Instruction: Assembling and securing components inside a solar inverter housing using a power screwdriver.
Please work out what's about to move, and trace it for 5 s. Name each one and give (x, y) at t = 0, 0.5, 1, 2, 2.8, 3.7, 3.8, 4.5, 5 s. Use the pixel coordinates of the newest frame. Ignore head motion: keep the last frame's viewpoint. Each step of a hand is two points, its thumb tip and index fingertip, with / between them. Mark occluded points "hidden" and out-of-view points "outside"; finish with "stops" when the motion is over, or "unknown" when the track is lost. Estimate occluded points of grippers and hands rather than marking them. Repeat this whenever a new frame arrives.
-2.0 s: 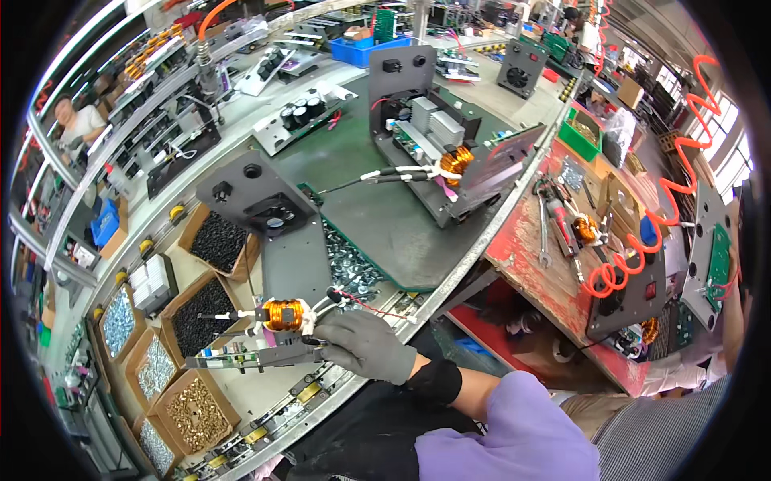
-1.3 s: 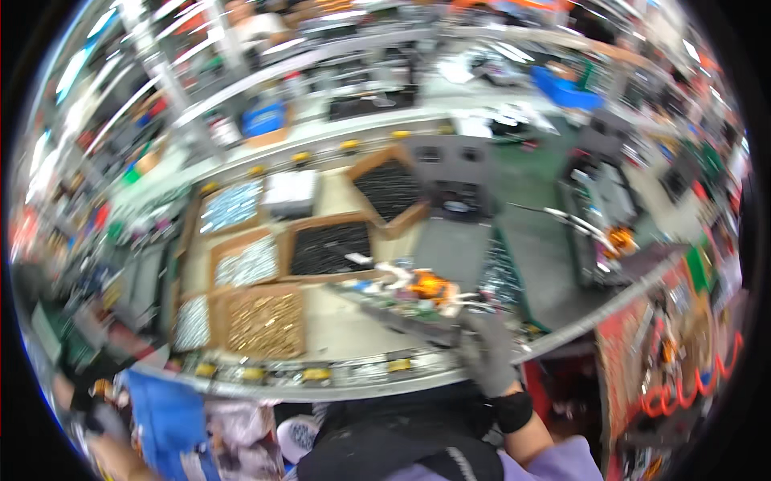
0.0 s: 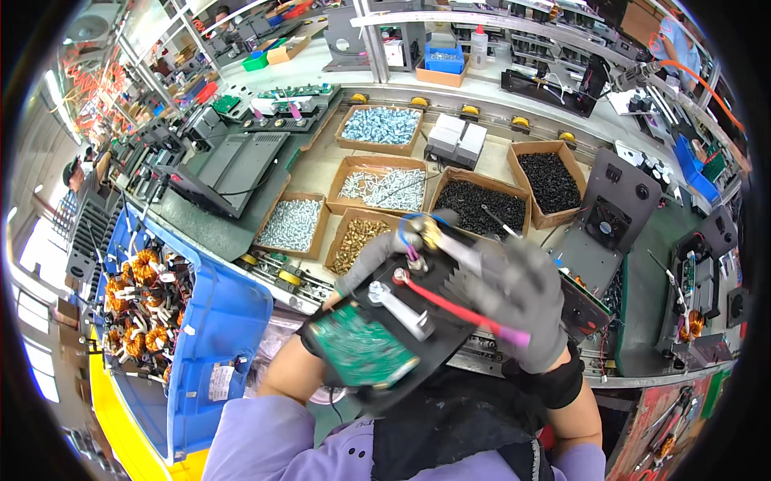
grey inverter housing with copper coil and fan: (593, 259) (593, 259) (593, 259) (593, 259) (593, 259) (613, 265) (618, 267) (618, 272) (627, 264)
black front panel with green circuit board: (398, 319) (517, 322) (468, 345) (495, 354) (492, 388) (435, 346) (436, 346) (465, 298) (504, 287)
left hand: (418, 235)/(450, 233) (458, 288)/(454, 263) (460, 318)/(460, 290) (471, 313)/(466, 292) (480, 340)/(476, 335) (430, 298)/(420, 303) (430, 299)/(420, 306) (446, 269)/(438, 269) (595, 209)/(586, 195)
right hand: (488, 307)/(487, 296) (620, 339)/(581, 322) (491, 430)/(482, 416) (608, 362)/(540, 378) (603, 399)/(558, 414) (621, 325)/(617, 320) (637, 325)/(630, 320) (698, 315)/(683, 302) (701, 342)/(693, 322)

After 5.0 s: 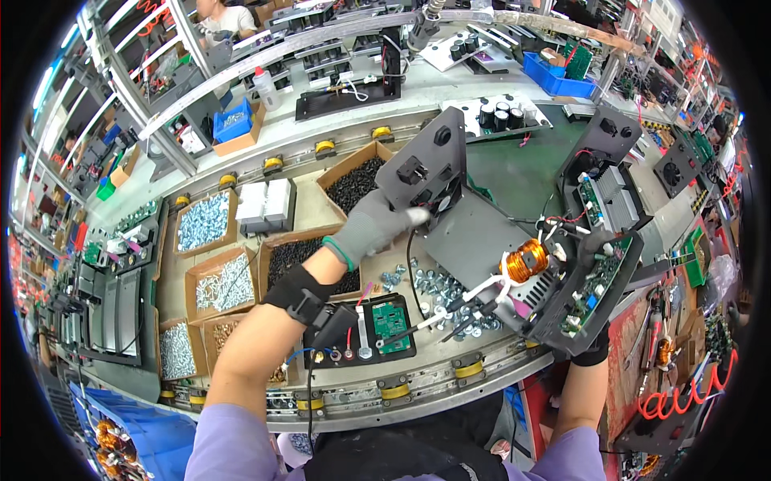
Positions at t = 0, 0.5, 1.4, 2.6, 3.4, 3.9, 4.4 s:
grey inverter housing with copper coil and fan: (494, 240) (522, 224) stops
black L-shaped chassis with fan and white tube: (349, 94) (349, 94) (352, 94) (247, 242) (310, 266) (272, 264) (309, 243)
left hand: (419, 209)/(409, 194) (484, 182)/(459, 140) (335, 125)/(332, 110) (268, 308)/(275, 282) (242, 294)/(253, 277) (284, 284)/(258, 259) (266, 299)/(286, 297)
right hand: (641, 262)/(618, 250) (615, 308)/(636, 279) (433, 340)/(434, 320) (408, 350)/(406, 343) (443, 257)/(434, 252) (409, 266)/(399, 253) (410, 286)/(408, 273)

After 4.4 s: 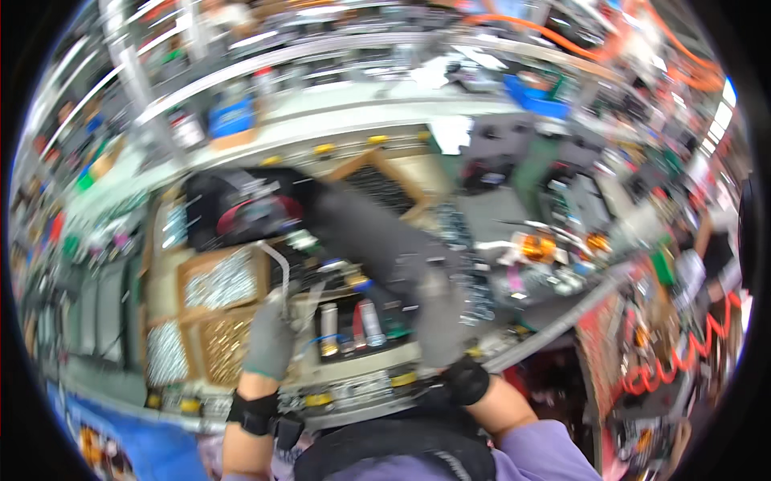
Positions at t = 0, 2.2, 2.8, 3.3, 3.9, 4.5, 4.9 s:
black front panel with green circuit board: (359, 327) (359, 327) (359, 327) (394, 306) (350, 342) (330, 324) (252, 304)
black L-shaped chassis with fan and white tube: (331, 228) (312, 212) (312, 209) (307, 212) (249, 239) (221, 240) (275, 189)
left hand: (270, 292)/(289, 290) (295, 279)/(314, 274) (300, 280)/(318, 274) (296, 276)/(314, 267) (235, 258)/(237, 270) (216, 258)/(224, 264) (279, 265)/(289, 263)
right hand: (423, 269)/(415, 261) outside outside (452, 410)/(456, 385) (366, 348)/(357, 321) (378, 293)/(362, 291) (297, 254)/(278, 258)

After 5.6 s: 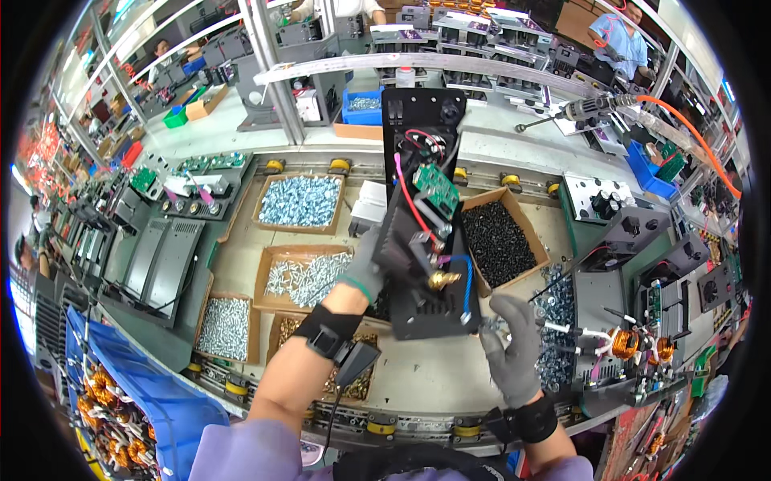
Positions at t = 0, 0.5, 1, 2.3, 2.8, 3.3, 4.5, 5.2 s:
black front panel with green circuit board: (424, 228) (495, 184) (557, 229) (558, 231) (534, 208) (507, 136) (505, 109) (505, 109)
black L-shaped chassis with fan and white tube: (424, 198) (471, 170) (474, 127) (539, 136) stops
left hand: (403, 228)/(416, 225) (448, 185)/(445, 188) (473, 168)/(453, 154) (528, 212)/(523, 216) (486, 183)/(488, 183) (455, 145)/(464, 136) (499, 199)/(498, 196) (482, 421)/(492, 403)
right hand: (485, 333)/(497, 305) (490, 370)/(500, 345) (487, 376)/(496, 350) (478, 359)/(486, 341) (467, 357)/(471, 345) (477, 370)/(481, 351) (468, 365)/(468, 351) (459, 428)/(461, 415)

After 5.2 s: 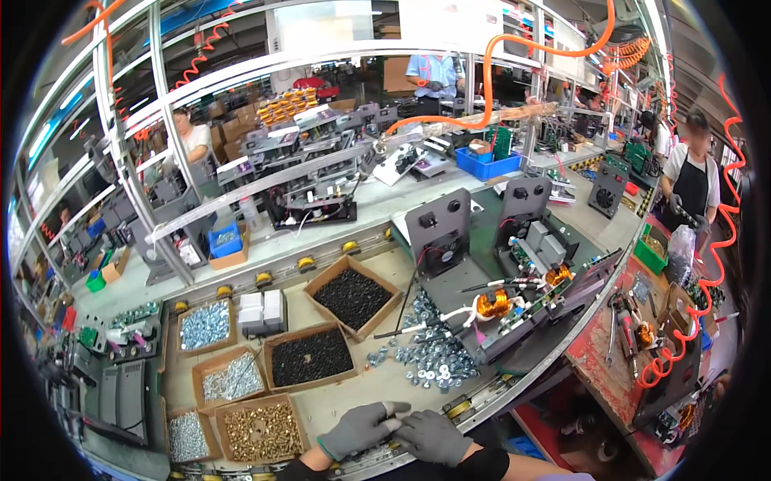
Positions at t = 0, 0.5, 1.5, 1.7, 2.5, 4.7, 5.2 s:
grey inverter housing with copper coil and fan: (470, 286) (470, 286) (470, 286) (470, 286) (470, 286) (322, 353) (325, 351)
grey inverter housing with heat sinks and coil: (545, 250) (545, 250) (545, 250) (545, 250) (545, 250) (443, 314) (465, 283)
black L-shaped chassis with fan and white tube: (308, 212) (308, 212) (308, 212) (308, 212) (284, 228) (278, 226) (278, 226)
left hand: (402, 425)/(408, 410) (385, 413)/(390, 399) (270, 208)/(257, 208) (268, 208)/(254, 209) (311, 250)/(305, 247) (310, 452)/(311, 426) (310, 448)/(313, 433)
right hand: (400, 443)/(394, 433) (400, 441)/(396, 432) (449, 444)/(443, 428) (449, 442)/(443, 426) (449, 441)/(442, 423) (536, 357)/(528, 345) (528, 329)/(530, 308)

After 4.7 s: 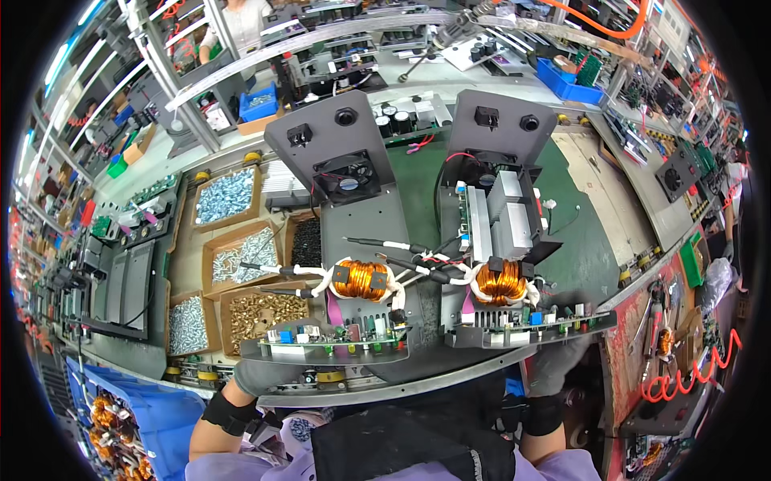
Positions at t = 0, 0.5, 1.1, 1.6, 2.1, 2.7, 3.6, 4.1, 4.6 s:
grey inverter housing with copper coil and fan: (355, 240) (359, 239) (397, 246) (429, 238) (427, 248) (427, 248) (436, 249) (459, 260) (468, 253)
grey inverter housing with heat sinks and coil: (504, 228) (527, 201) (589, 188) (594, 183) (596, 179) (592, 176) (590, 197) stops
left hand: (317, 360)/(326, 329) (318, 354)/(326, 338) (405, 370)/(413, 352) (398, 370)/(417, 341) (348, 138)/(342, 130) (278, 118)/(284, 116) (374, 169)/(377, 163) (459, 313)/(477, 270) (332, 221)/(342, 196)
right hand: (586, 319)/(580, 301) (575, 278)/(584, 257) (616, 233)/(616, 242) (610, 224)/(608, 218) (602, 234)/(601, 232) (604, 237)/(601, 238) (505, 340)/(509, 324) (454, 380)/(477, 355) (430, 346)/(424, 326)

